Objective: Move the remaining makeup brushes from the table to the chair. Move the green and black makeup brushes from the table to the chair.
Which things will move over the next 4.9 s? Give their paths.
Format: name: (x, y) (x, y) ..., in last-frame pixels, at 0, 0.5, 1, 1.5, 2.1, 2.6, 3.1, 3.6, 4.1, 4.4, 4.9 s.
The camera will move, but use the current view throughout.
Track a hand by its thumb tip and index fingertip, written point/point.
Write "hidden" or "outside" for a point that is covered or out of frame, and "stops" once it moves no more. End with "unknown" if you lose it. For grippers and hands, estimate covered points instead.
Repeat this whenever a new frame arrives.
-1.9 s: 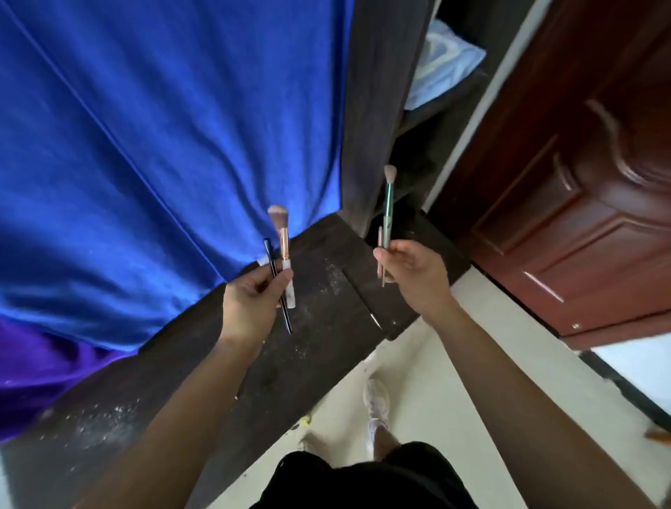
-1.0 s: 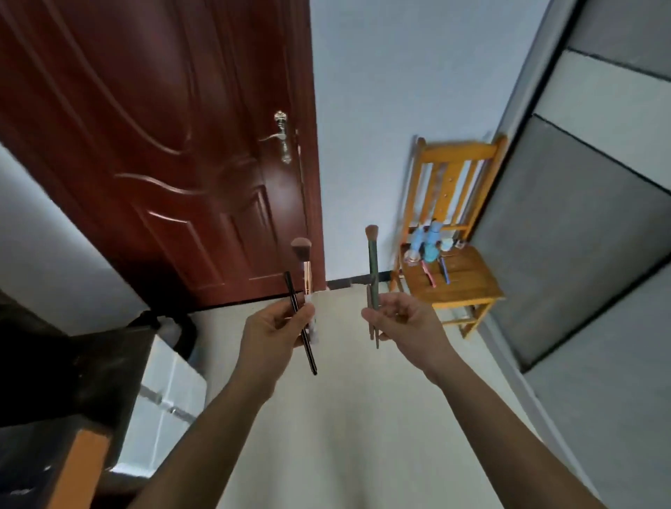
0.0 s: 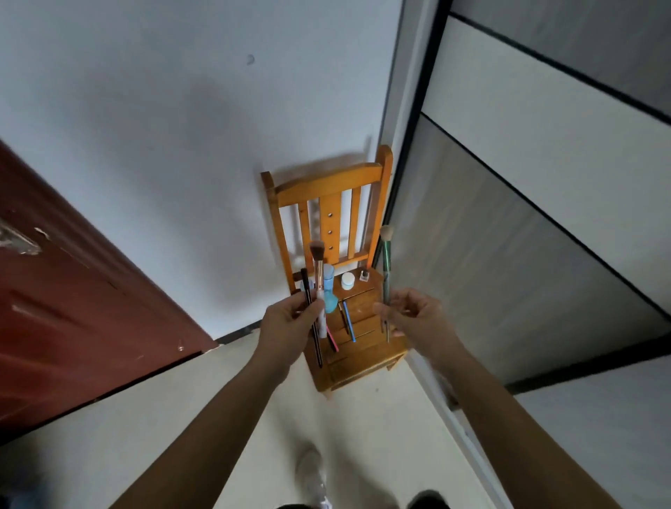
rose-gold blush brush and black brush bunch: (317, 305) (339, 288) (343, 334) stops
green makeup brush and slim pink brush bunch: (386, 285) (374, 252) (364, 310) stops
left hand: (318, 297)/(326, 294) (339, 280)/(340, 282) (346, 326)/(341, 331) (339, 324)/(333, 327) (202, 214)/(156, 197) unknown
right hand: (374, 306)/(380, 304) (376, 265)/(377, 262) (364, 320)/(366, 318) (364, 312)/(368, 314) (299, 167)/(297, 140) outside unknown

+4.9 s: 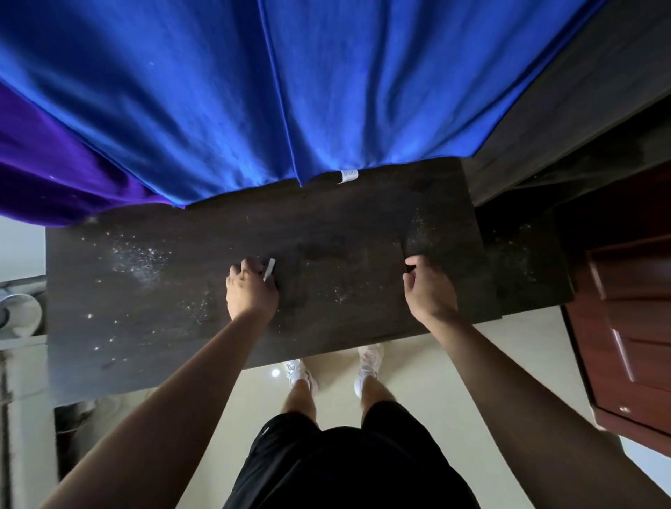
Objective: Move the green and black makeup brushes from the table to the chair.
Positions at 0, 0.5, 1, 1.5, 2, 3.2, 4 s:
short mint-green and brown makeup stick bunch: (268, 270) (286, 270) (434, 177) outside hidden outside outside
thin black makeup brush: (406, 264) (401, 261) (603, 238) outside outside outside outside
left hand: (269, 276)/(257, 271) (287, 266)/(287, 270) (435, 180)/(442, 163) outside unknown
right hand: (408, 272)/(409, 262) (405, 263)/(402, 257) (582, 240)/(607, 233) outside outside outside outside

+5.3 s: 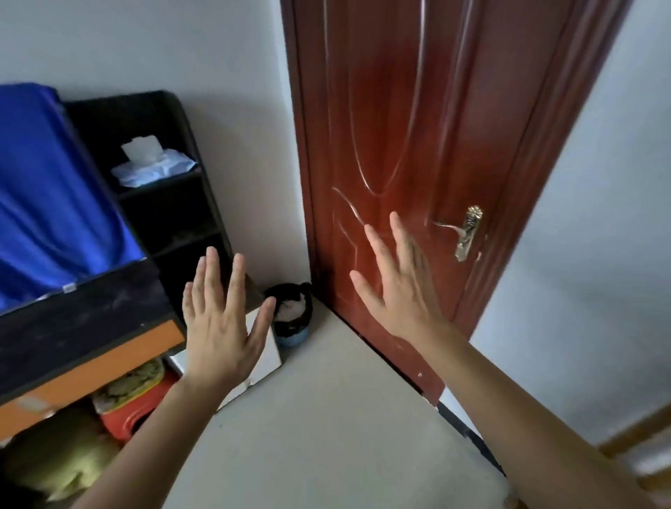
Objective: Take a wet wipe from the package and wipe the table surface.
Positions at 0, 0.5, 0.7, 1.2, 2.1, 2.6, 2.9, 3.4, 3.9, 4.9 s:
left hand: (267, 300)/(236, 259) (186, 249)/(161, 224) (183, 212)/(158, 193) (154, 176)/(134, 164) (147, 179)/(132, 177) (146, 178)/(130, 177) (146, 179)/(130, 176) (146, 179)/(131, 176) (146, 180)/(131, 176) (141, 170)/(135, 164)
right hand: (357, 271)/(372, 226) (241, 231)/(249, 201) (227, 195)/(232, 174) (181, 167)/(178, 154) (145, 161)/(148, 155) (150, 165)/(153, 168) (151, 158)/(148, 159) (150, 165)/(151, 165) (152, 154)/(150, 148) (155, 153)/(154, 153)

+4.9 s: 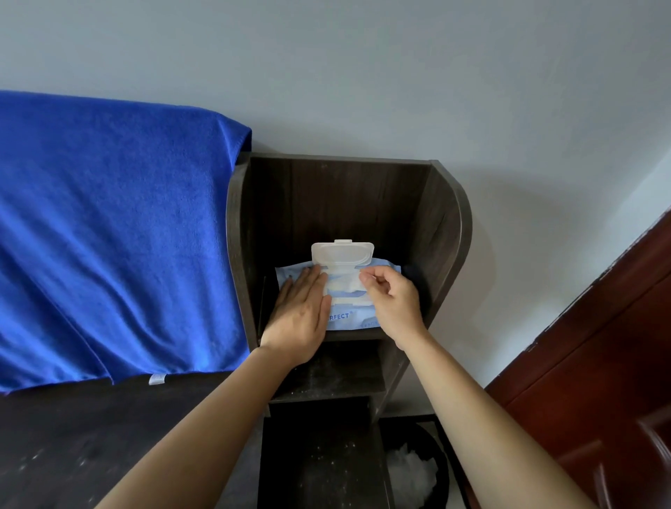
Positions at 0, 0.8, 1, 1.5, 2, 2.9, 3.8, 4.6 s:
white wet wipe: (347, 281) (342, 283) (344, 283) (351, 282) (355, 263) (357, 260) (369, 252) (346, 297)
left hand: (324, 297)/(320, 270) (324, 296)/(319, 270) (324, 296)/(319, 271) (324, 295)/(319, 270) (325, 295)/(320, 271) (324, 296)/(320, 270) (333, 289)/(338, 288) (315, 280)/(318, 271)
right hand: (363, 273)/(361, 272) (351, 282)/(356, 272) (359, 274)/(361, 272) (372, 280)/(375, 287) (386, 230)/(381, 233) (388, 212)/(377, 208) (406, 185)/(395, 186) (383, 283)/(384, 295)

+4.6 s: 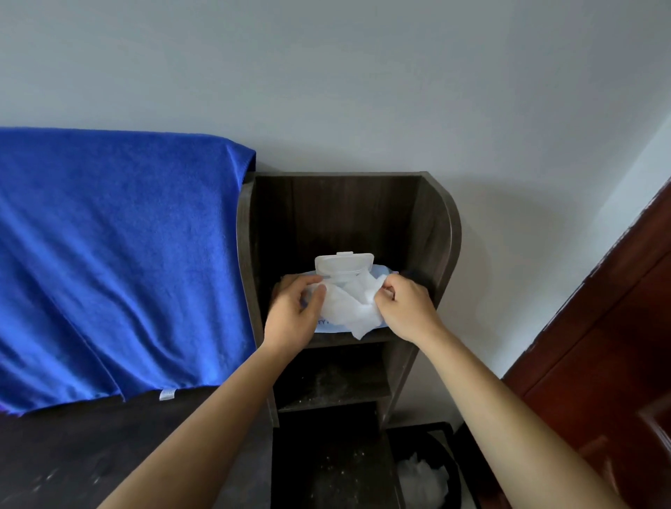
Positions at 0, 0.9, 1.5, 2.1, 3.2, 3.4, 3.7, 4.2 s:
white wet wipe: (349, 302) (356, 251) (377, 275) (314, 383) (195, 508) (197, 508) (220, 506) outside
left hand: (319, 287)/(321, 279) (308, 292)/(309, 303) (312, 285)/(311, 284) (229, 414)/(230, 406) outside outside outside/(125, 508) outside
right hand: (383, 287)/(385, 299) (424, 196)/(414, 191) (419, 193)/(407, 184) (306, 314)/(297, 314) (235, 494)/(258, 467) outside/(196, 494) outside/(208, 508) outside

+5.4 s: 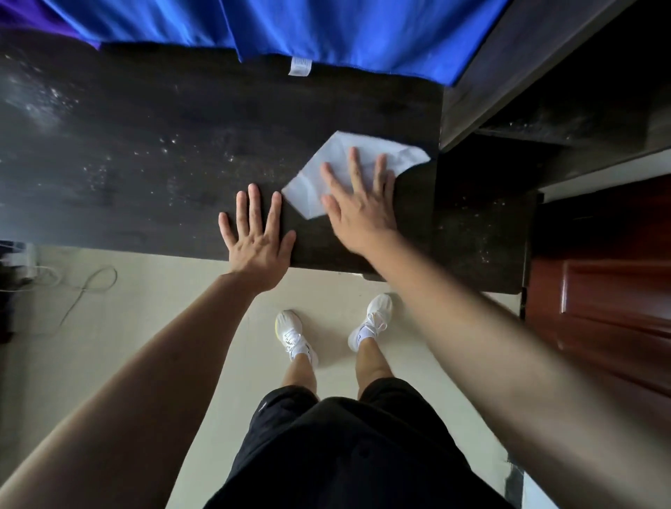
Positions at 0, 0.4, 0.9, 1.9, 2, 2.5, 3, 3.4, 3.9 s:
white wet wipe: (346, 170) (390, 192) (286, 197) (364, 179) (315, 185) (399, 217) (296, 217) (290, 144) (210, 203)
left hand: (289, 230)/(273, 194) (239, 237)/(188, 200) (184, 224)/(136, 199) (177, 225)/(140, 195) (177, 223)/(141, 197) (213, 229)/(177, 201) (210, 239)/(174, 206) (157, 215)/(134, 172) (82, 213)/(57, 172)
right hand: (329, 196)/(331, 165) (371, 216)/(382, 186) (282, 230)/(271, 200) (336, 197)/(352, 170) (290, 209)/(300, 178) (394, 235)/(397, 213) (294, 258)/(272, 230) (266, 168)/(266, 132) (194, 233)/(194, 198)

